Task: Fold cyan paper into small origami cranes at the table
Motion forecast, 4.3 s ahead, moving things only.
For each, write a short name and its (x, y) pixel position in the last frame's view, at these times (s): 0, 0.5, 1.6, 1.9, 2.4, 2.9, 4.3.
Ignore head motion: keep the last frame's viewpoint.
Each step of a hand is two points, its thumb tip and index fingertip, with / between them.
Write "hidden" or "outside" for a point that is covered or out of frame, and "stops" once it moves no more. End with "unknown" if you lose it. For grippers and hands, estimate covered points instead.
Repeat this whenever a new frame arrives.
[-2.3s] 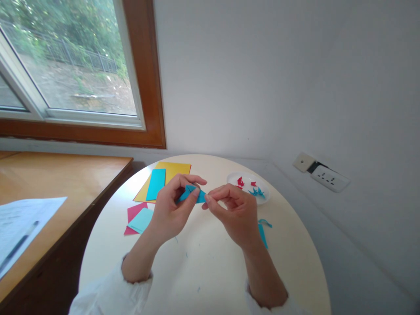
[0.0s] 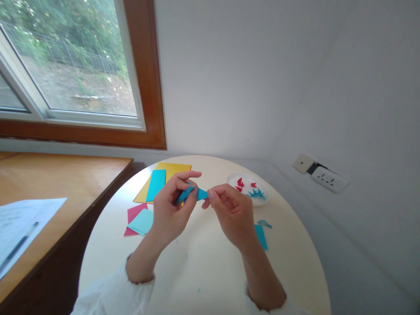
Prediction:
folded cyan origami paper: (194, 193) (194, 191) (202, 188) (206, 189) (205, 185) (212, 188) (216, 192)
left hand: (194, 190)/(186, 195) (192, 188)/(184, 194) (197, 188)/(191, 177) (200, 193)/(197, 179) (197, 183)/(194, 185) (206, 188)/(204, 184) (201, 194)/(199, 195)
right hand: (208, 191)/(206, 201) (213, 188)/(209, 196) (206, 188)/(208, 193) (207, 187)/(208, 196) (203, 192)/(206, 184) (208, 190)/(207, 184) (207, 192)/(208, 195)

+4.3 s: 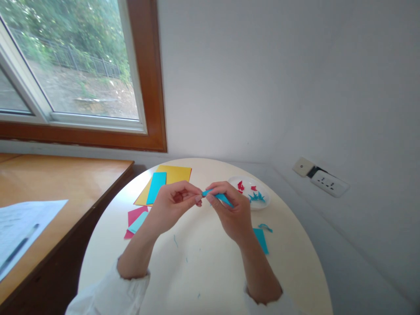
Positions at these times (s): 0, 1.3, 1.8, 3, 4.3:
left hand: (203, 197)/(201, 198) (203, 197)/(197, 201) (203, 195)/(191, 196) (203, 195)/(192, 195) (200, 196)/(195, 193)

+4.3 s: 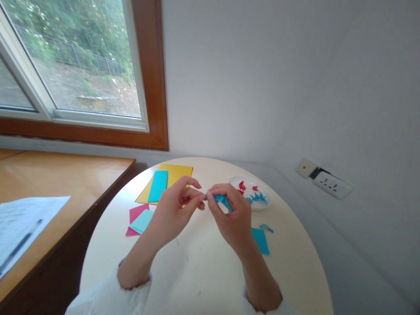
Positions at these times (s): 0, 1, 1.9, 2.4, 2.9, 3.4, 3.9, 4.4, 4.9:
folded cyan origami paper: (220, 200) (212, 190) (202, 186) (202, 192) (198, 190) (196, 190) stops
right hand: (210, 196)/(210, 199) (213, 191)/(212, 192) (209, 192)/(205, 192) (209, 192)/(205, 192) (207, 193)/(206, 189) (208, 192)/(206, 193) (206, 193)/(207, 194) (207, 197)/(210, 202) (205, 199)/(211, 200)

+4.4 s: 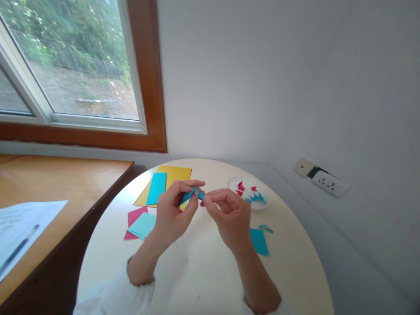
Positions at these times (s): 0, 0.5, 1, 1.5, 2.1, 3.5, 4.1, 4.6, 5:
folded cyan origami paper: (193, 193) (192, 194) (192, 193) (191, 193) (191, 192) (192, 196) (201, 200) (199, 233) (201, 234)
left hand: (197, 193)/(193, 197) (196, 195)/(190, 198) (194, 195)/(188, 198) (194, 194)/(187, 197) (193, 194)/(187, 198) (198, 198)/(195, 194) (196, 204)/(202, 191) (196, 237)/(204, 224) (200, 240)/(201, 240)
right hand: (204, 199)/(207, 204) (202, 200)/(208, 201) (207, 197)/(211, 194) (208, 195)/(210, 192) (209, 195)/(210, 196) (203, 197)/(208, 190) (208, 202)/(212, 199) (204, 237)/(209, 226) (204, 237)/(209, 229)

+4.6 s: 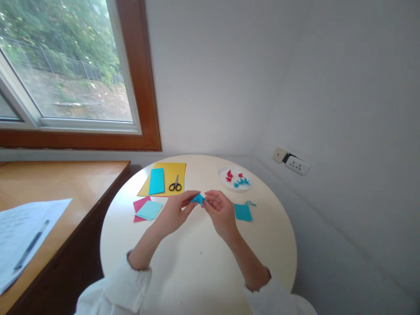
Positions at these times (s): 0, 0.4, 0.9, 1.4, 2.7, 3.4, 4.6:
folded cyan origami paper: (198, 199) (199, 206) (201, 209) (201, 214) (198, 215) (198, 214) (198, 206)
left hand: (197, 202)/(202, 194) (199, 210)/(200, 212) (199, 211)/(198, 219) (198, 216)/(200, 215) (200, 215)/(199, 212) (199, 214)/(197, 213) (194, 207)/(195, 207)
right hand: (202, 200)/(205, 195) (202, 206)/(206, 203) (204, 211)/(202, 210) (204, 215)/(201, 215) (202, 216)/(200, 215) (196, 218)/(201, 211) (203, 212)/(203, 210)

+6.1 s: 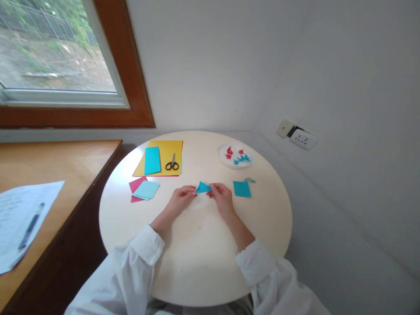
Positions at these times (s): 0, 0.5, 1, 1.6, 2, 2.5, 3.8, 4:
folded cyan origami paper: (203, 188) (199, 189) (200, 192) (201, 195) (200, 197) (199, 200) (197, 193) (197, 195)
right hand: (210, 184)/(210, 187) (201, 192)/(203, 188) (203, 191)/(201, 189) (202, 193)/(200, 192) (202, 193)/(200, 190) (197, 197)/(203, 196) (196, 200)/(197, 191) (195, 201)/(194, 191)

